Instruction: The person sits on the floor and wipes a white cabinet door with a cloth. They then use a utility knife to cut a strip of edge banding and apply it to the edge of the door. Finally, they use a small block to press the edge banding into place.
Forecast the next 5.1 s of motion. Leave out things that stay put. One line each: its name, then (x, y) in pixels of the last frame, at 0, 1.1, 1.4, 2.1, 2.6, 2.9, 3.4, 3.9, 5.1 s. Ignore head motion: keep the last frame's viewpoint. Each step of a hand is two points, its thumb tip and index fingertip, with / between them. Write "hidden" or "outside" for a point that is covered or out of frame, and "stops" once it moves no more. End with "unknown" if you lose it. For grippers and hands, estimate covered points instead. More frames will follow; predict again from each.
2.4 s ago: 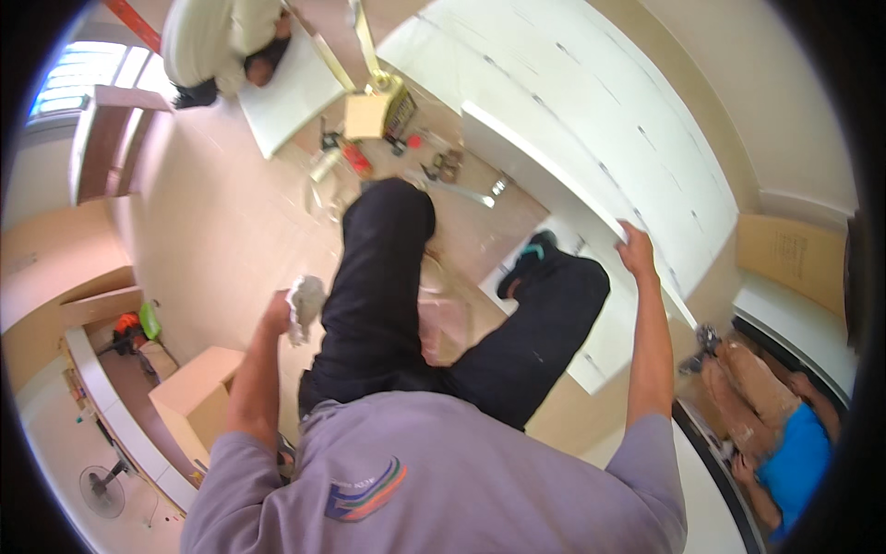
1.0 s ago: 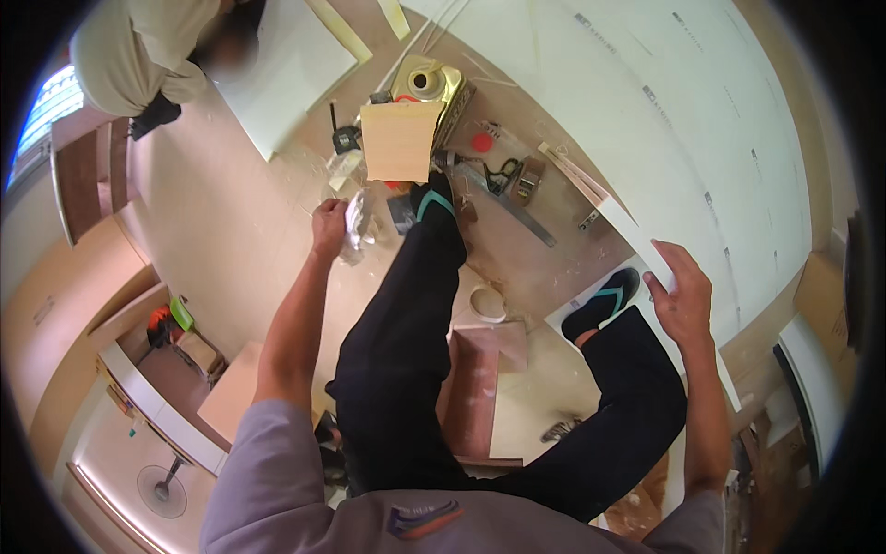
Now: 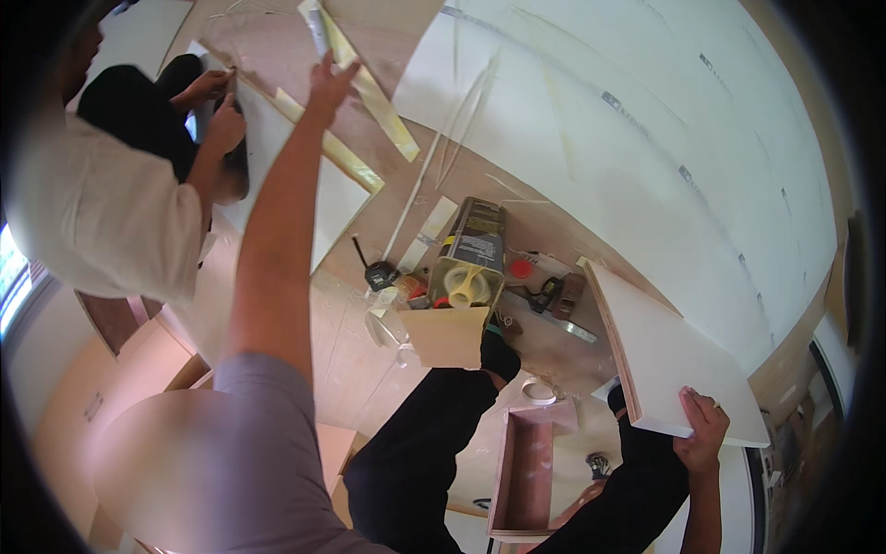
white cabinet door panel: (664, 353) (673, 374) (693, 394) (701, 434) (688, 447) stops
silver utility knife: (318, 30) (271, 139) (281, 219) (527, 491) (555, 377) (573, 342) (583, 320) (585, 320) (590, 317)
left hand: (362, 62)/(330, 54) (247, 208)/(262, 169) (272, 272)/(295, 179) (534, 474)/(540, 451) (562, 375)/(558, 370) (575, 341)/(566, 333) (581, 321)/(573, 309) (583, 320)/(576, 309) (587, 320)/(578, 315)
right hand: (680, 428)/(686, 394) (696, 417)/(697, 386) (710, 423)/(711, 394) (660, 408)/(672, 379) (628, 402)/(640, 382) (628, 402)/(642, 391) (621, 410)/(637, 405) stops

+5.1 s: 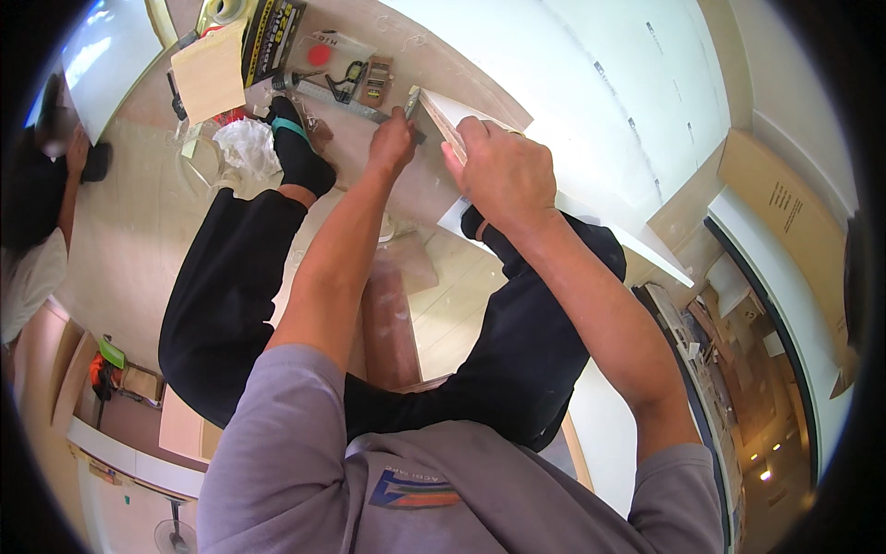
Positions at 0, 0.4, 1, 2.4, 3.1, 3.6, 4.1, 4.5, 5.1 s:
white cabinet door panel: (568, 194) (578, 192) (572, 195) (583, 202) (602, 206) (610, 206) (602, 194) (592, 176) (636, 197)
silver utility knife: (410, 107) (410, 108) (408, 106) (406, 112) outside outside stops
left hand: (412, 123)/(402, 122) (408, 125)/(398, 122) (413, 122)/(401, 122) (408, 130)/(395, 129) (338, 6)/(308, 3) (368, 65)/(382, 63) (423, 57)/(448, 59) (425, 64)/(431, 76) (419, 51)/(434, 47)
right hand: (449, 150)/(475, 143) (449, 148)/(476, 140) (449, 150)/(473, 137) (448, 146)/(474, 138) (445, 141)/(467, 130) (420, 130)/(433, 109) (659, 201)/(675, 205) (669, 223)/(652, 215) (685, 252)/(682, 240)

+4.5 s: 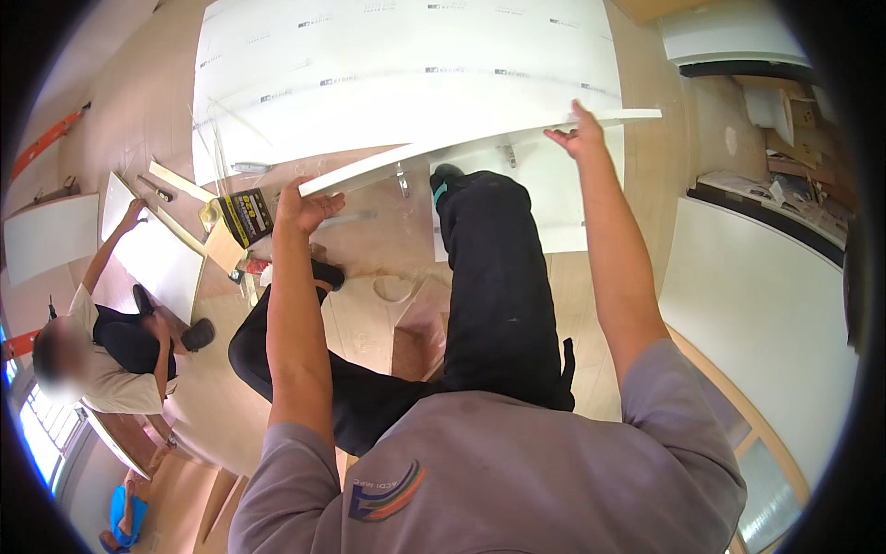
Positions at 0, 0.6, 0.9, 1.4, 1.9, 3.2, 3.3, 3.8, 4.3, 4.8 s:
white cabinet door panel: (464, 138) (452, 121) (394, 138) (381, 323) (401, 309) (378, 319) (375, 315) (349, 317) (426, 288) (361, 325)
left hand: (309, 180)/(325, 181) (269, 187)/(281, 177) (196, 325)/(188, 270) (287, 449)/(270, 424) (303, 445)/(286, 419) (332, 426)/(307, 406) (333, 426)/(310, 401) (285, 375)/(263, 340) (304, 267)/(286, 252) (312, 298)/(302, 290)
right hand: (575, 99)/(572, 110) (580, 100)/(580, 96) (607, 161)/(601, 134) (576, 331)/(565, 286) (605, 377)/(603, 373) (461, 128)/(473, 126) (461, 127)/(474, 127) (433, 120)/(451, 124) (447, 131)/(463, 132) (385, 172)/(402, 162)

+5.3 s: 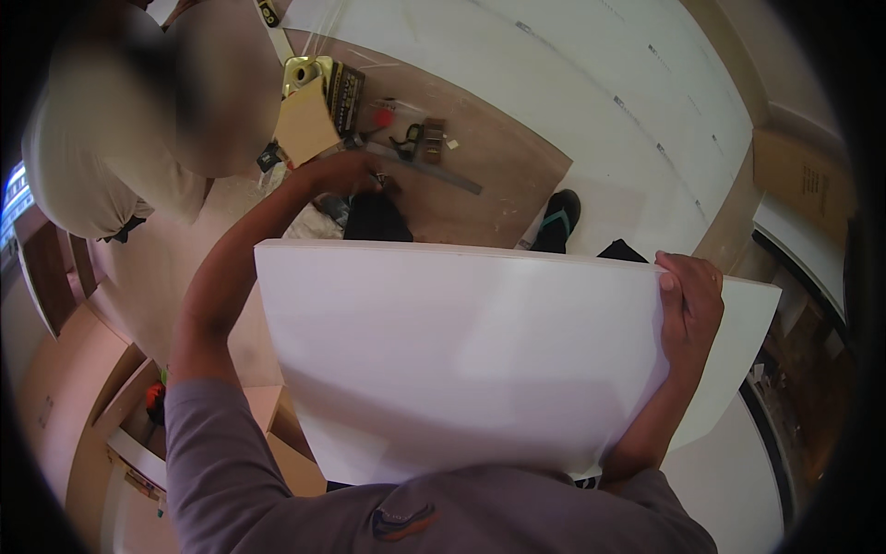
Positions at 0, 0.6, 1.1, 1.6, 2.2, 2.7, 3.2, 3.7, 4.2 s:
white cabinet door panel: (491, 357) (517, 332) (536, 326) (572, 346) (565, 332) (573, 358) (535, 351) (519, 352) (523, 362)
small wooden block plane: (432, 140) (432, 140) (426, 133) (303, 2) (402, 293) (373, 298) (231, 198) (271, 281) (274, 308)
left hand: (379, 187)/(384, 171) (429, 167)/(436, 135) (431, 154)/(438, 143) (318, 33)/outside (377, 309)/(345, 175) (352, 326)/(291, 188) (219, 207)/(191, 115) (282, 277)/(243, 187) (284, 304)/(230, 230)
right hand: (661, 271)/(665, 257) (684, 267)/(683, 261) (689, 269)/(688, 264) (659, 249)/(654, 245) (632, 211)/(645, 189) (739, 291)/(753, 292) (741, 286)/(755, 282) (654, 238)/(691, 211) (394, 441)/(366, 437)

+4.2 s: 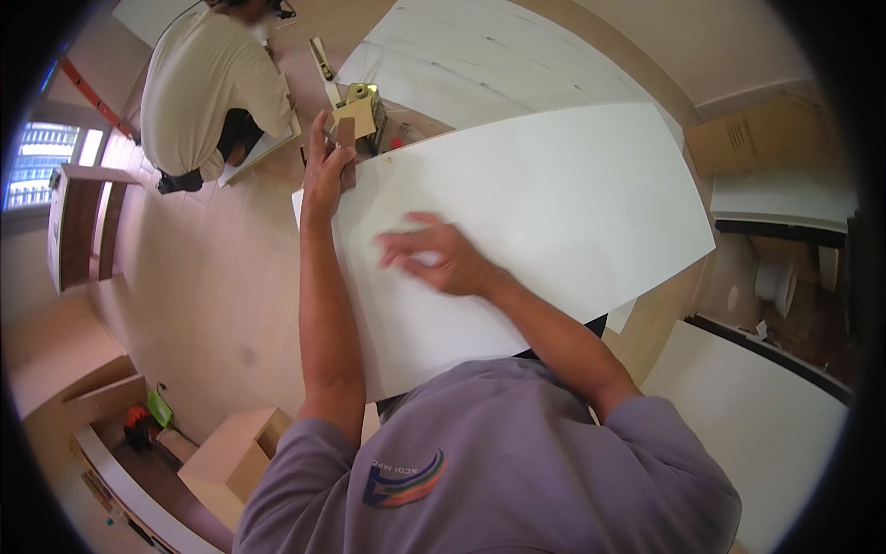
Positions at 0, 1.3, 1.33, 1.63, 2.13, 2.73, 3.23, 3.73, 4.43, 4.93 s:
white cabinet door panel: (505, 229) (516, 209) (513, 210) (510, 192) (518, 217) (496, 224) (512, 219) (485, 195) (496, 186) (506, 207)
small wooden block plane: (343, 150) (377, 122) (378, 120) (386, 95) (397, 233) (366, 300) (403, 304) (315, 193) (341, 148) (304, 185)
left hand: (349, 151)/(329, 115) (381, 116)/(342, 88) (384, 114)/(349, 85) (393, 93)/(365, 65) (409, 247)/(340, 194) (383, 310)/(317, 275) (419, 316)/(350, 275) (289, 180)/(327, 145) (325, 128)/(338, 122) (293, 168)/(307, 162)
right hand: (406, 258)/(384, 237) (618, 203)/(619, 200) (617, 200)/(617, 197) (612, 168)/(600, 166) (596, 145)/(585, 141) (577, 147)/(571, 142) (459, 124)/(471, 92) (392, 167)/(397, 128) (381, 181)/(377, 138) (386, 242)/(385, 237)

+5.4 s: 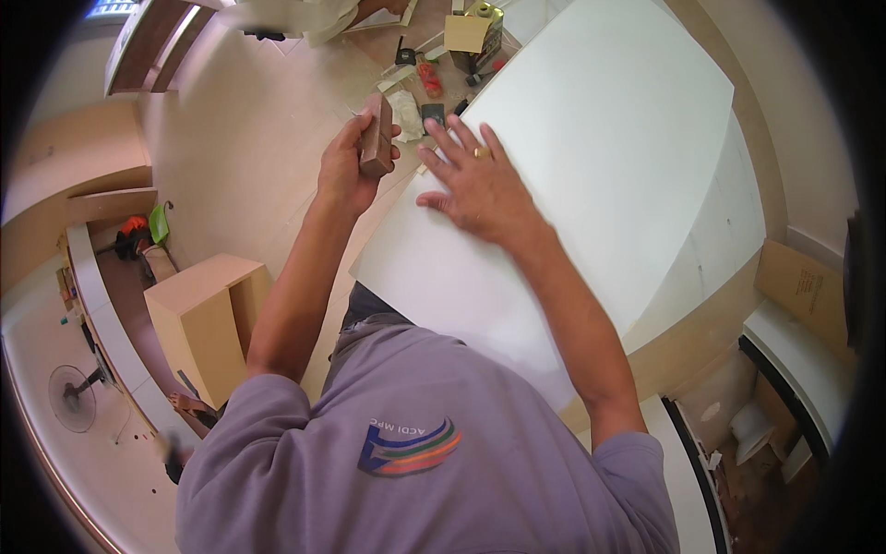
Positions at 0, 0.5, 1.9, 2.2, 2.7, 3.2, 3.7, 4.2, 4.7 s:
white cabinet door panel: (568, 187) (550, 183) (579, 157) (582, 159) (581, 142) (582, 138) (583, 146) (580, 146) (578, 151)
small wooden block plane: (375, 134) (319, 165) (264, 293) (285, 162) outside outside outside outside outside
left hand: (363, 115)/(381, 113) (309, 144)/(333, 139) (275, 287)/(285, 273) (278, 146)/(295, 139) outside outside outside outside outside
right hand: (418, 200)/(421, 149) (406, 236)/(397, 188) (493, 146)/(493, 135) (481, 148)/(488, 119) (454, 156)/(465, 116) stops

